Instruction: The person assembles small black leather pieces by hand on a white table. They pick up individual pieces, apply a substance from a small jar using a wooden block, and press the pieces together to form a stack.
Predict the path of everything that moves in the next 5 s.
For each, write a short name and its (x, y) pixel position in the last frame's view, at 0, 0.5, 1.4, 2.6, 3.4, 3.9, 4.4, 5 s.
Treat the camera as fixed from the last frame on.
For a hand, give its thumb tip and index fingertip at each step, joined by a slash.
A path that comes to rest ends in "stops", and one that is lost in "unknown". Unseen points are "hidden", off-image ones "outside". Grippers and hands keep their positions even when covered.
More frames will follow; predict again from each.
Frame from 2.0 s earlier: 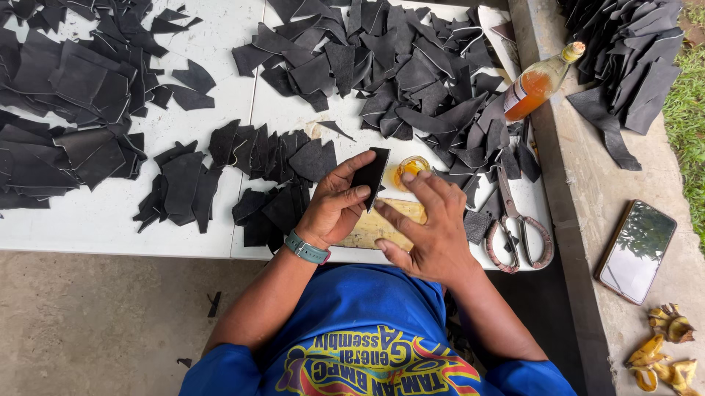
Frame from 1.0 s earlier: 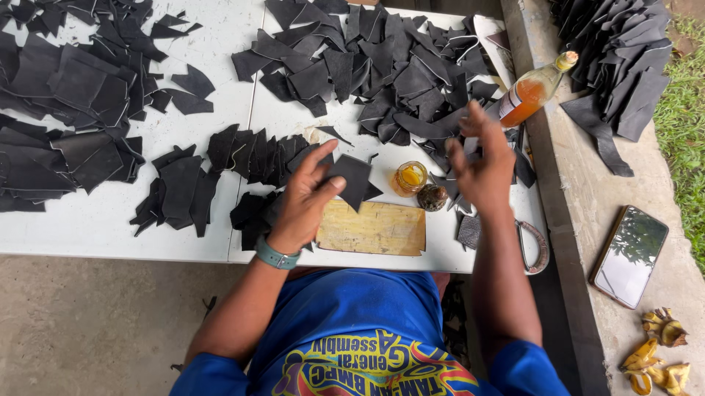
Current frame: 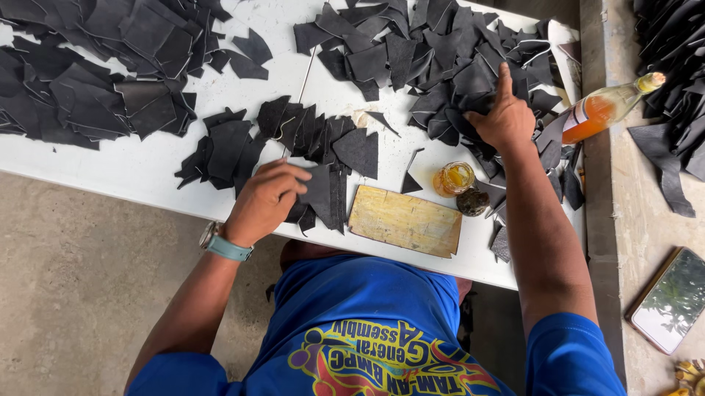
black leather piece: (476, 84) (499, 94) (438, 164) (322, 138) hidden hidden hidden hidden
black leather piece: hidden hidden hidden hidden (441, 134) (419, 160) (424, 167) (414, 169)
left hand: (294, 187)/(299, 193) (313, 176)/(307, 152) (412, 192)/(435, 170) (315, 169)/(319, 136) (336, 165)/(324, 132) (411, 166)/(413, 130) (416, 190)/(436, 162) (409, 177)/(409, 135)
right hand: (474, 120)/(511, 63) (512, 102)/(564, 57) (459, 148)/(482, 99) (440, 140)/(439, 75) (443, 163)/(496, 106) (446, 166)/(516, 119) (460, 158)/(507, 107) (456, 189)/(458, 177)

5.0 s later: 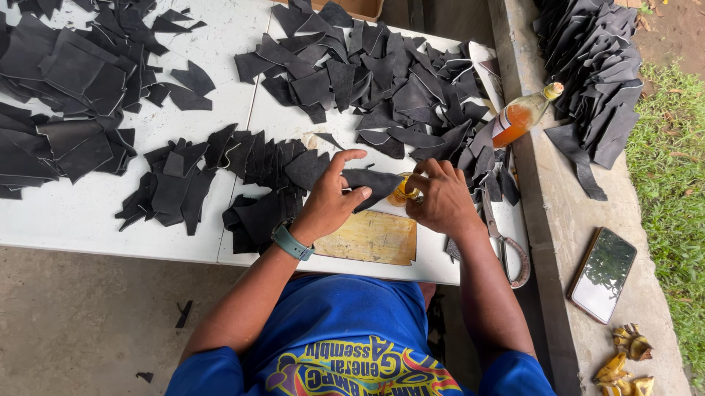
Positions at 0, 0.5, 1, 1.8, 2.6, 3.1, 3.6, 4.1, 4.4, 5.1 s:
left hand: (367, 193)/(364, 154) (361, 190)/(350, 146) (372, 201)/(375, 149) (375, 183)/(382, 172) (381, 201)/(391, 171) (376, 198)/(386, 168) (375, 201)/(385, 170) (373, 198)/(381, 170) (376, 203)/(383, 161) (378, 206)/(383, 155)
right hand: (411, 201)/(411, 190) (412, 205)/(415, 194) (396, 197)/(425, 155) (389, 195)/(415, 165) (417, 203)/(411, 160) (404, 220)/(403, 187) (406, 213)/(403, 175) (389, 232)/(390, 199) (397, 237)/(397, 203) (390, 248)/(392, 210)

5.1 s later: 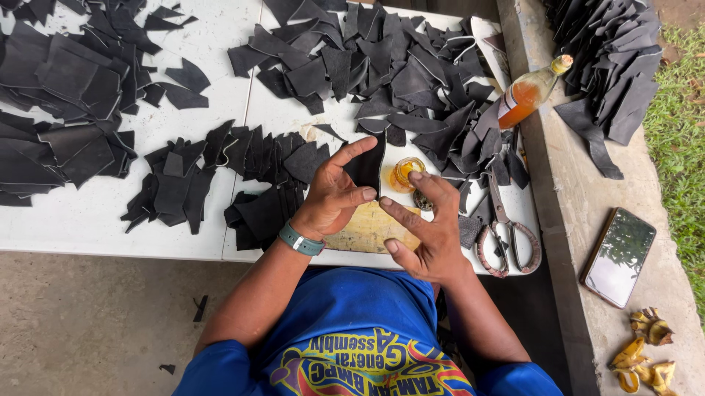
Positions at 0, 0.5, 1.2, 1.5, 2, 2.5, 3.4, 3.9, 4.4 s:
black leather piece: (367, 165) (357, 168) (291, 153) (282, 137) (297, 152) hidden hidden hidden hidden
black leather piece: hidden hidden hidden hidden (412, 102) (386, 167) (344, 160) (355, 165) (373, 180)
left hand: (372, 196)/(376, 143) (370, 194)/(369, 148) (294, 158)/(279, 128) (276, 138)/(270, 133) (287, 167)/(292, 161) (382, 170)/(389, 141) (348, 163)/(340, 141) (348, 176)/(352, 149) (364, 190)/(375, 156)
right hand: (385, 240)/(386, 200) (406, 233)/(405, 205) (432, 150)/(457, 105) (406, 145)/(416, 77) (430, 115)/(453, 58) (412, 164)/(421, 100) (405, 197)/(410, 177) (415, 203)/(411, 177) (398, 203)/(405, 147)

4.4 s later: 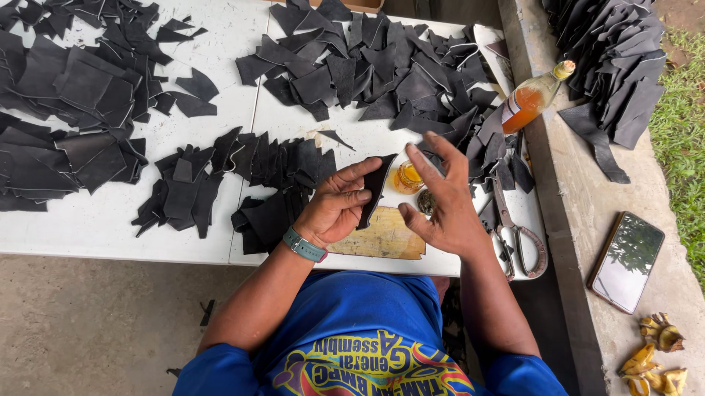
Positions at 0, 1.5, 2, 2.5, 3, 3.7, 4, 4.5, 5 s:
black leather piece: (376, 187) (364, 163) (368, 168) (377, 180) (377, 193) (292, 153) (282, 143) (298, 170) hidden
triangular black leather piece: hidden hidden hidden hidden hidden hidden hidden (390, 69) (397, 128)
left hand: (366, 196)/(377, 163) (373, 196)/(367, 150) (363, 193)/(370, 150) (367, 205)/(381, 163) (366, 217)/(383, 174) (282, 155)/(279, 133) (268, 153)/(273, 145) (279, 168)/(301, 166) (341, 149)/(336, 130)
right hand: (400, 209)/(406, 154) (388, 246)/(384, 190) (383, 258)/(376, 225) (387, 227)/(387, 191) (404, 204)/(410, 167) (436, 144)/(446, 107) (391, 127)/(382, 72) (395, 108)/(383, 60) (417, 116)/(444, 57)

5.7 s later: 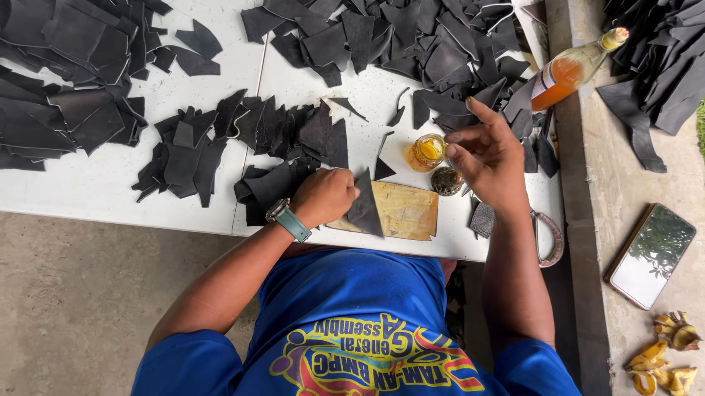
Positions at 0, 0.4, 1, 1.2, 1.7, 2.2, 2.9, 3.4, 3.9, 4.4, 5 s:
triangular black leather piece: (365, 205) (369, 213) (368, 211) (368, 211) (370, 211) (203, 150) (175, 159) stops
pointed black leather piece: (325, 46) (325, 46) (325, 46) (325, 46) (325, 46) (325, 46) (325, 46) (341, 39) (367, 110) (397, 148) (372, 201)
left hand: (358, 192)/(346, 196) (357, 199)/(344, 210) (353, 184)/(334, 194) (325, 166)/(308, 177) (369, 216)/(353, 191) (197, 129)/(190, 113) (334, 53)/(313, 20) (328, 46)/(319, 35) (365, 70)/(367, 31) (385, 142)/(382, 111) (361, 188)/(359, 168)
right hand: (449, 148)/(471, 103) (452, 152)/(470, 115) (450, 158)/(461, 127) (463, 154)/(478, 123) (469, 153)/(482, 122) (468, 151)/(482, 116) (418, 175)/(433, 151) (439, 177)/(445, 148) (480, 162)/(518, 113) (423, 168)/(473, 110) (466, 181)/(514, 138)

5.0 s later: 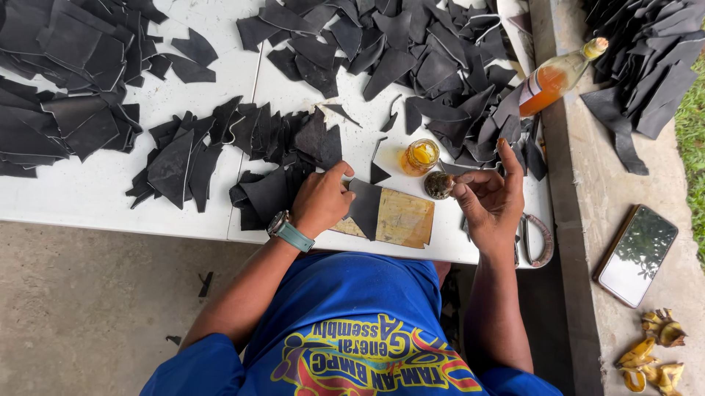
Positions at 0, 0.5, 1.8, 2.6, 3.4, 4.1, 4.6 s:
yellowish rectangular board: (389, 217) (389, 217) (403, 176) (405, 169) (397, 183) (395, 194) (393, 196)
pointed black leather piece: (365, 206) (366, 204) (374, 172) (375, 166) (369, 179) (367, 189) (366, 192)
left hand: (353, 194)/(351, 174) (359, 206)/(348, 181) (369, 171)/(367, 139) (372, 158)/(372, 135) (367, 166)/(366, 145) (364, 170)/(364, 156) (364, 170)/(363, 162)
right hand: (456, 186)/(501, 144) (442, 195)/(484, 151) (452, 171)/(523, 125) (460, 164)/(529, 121) (455, 179)/(508, 136) (448, 189)/(500, 144) (446, 192)/(494, 148)

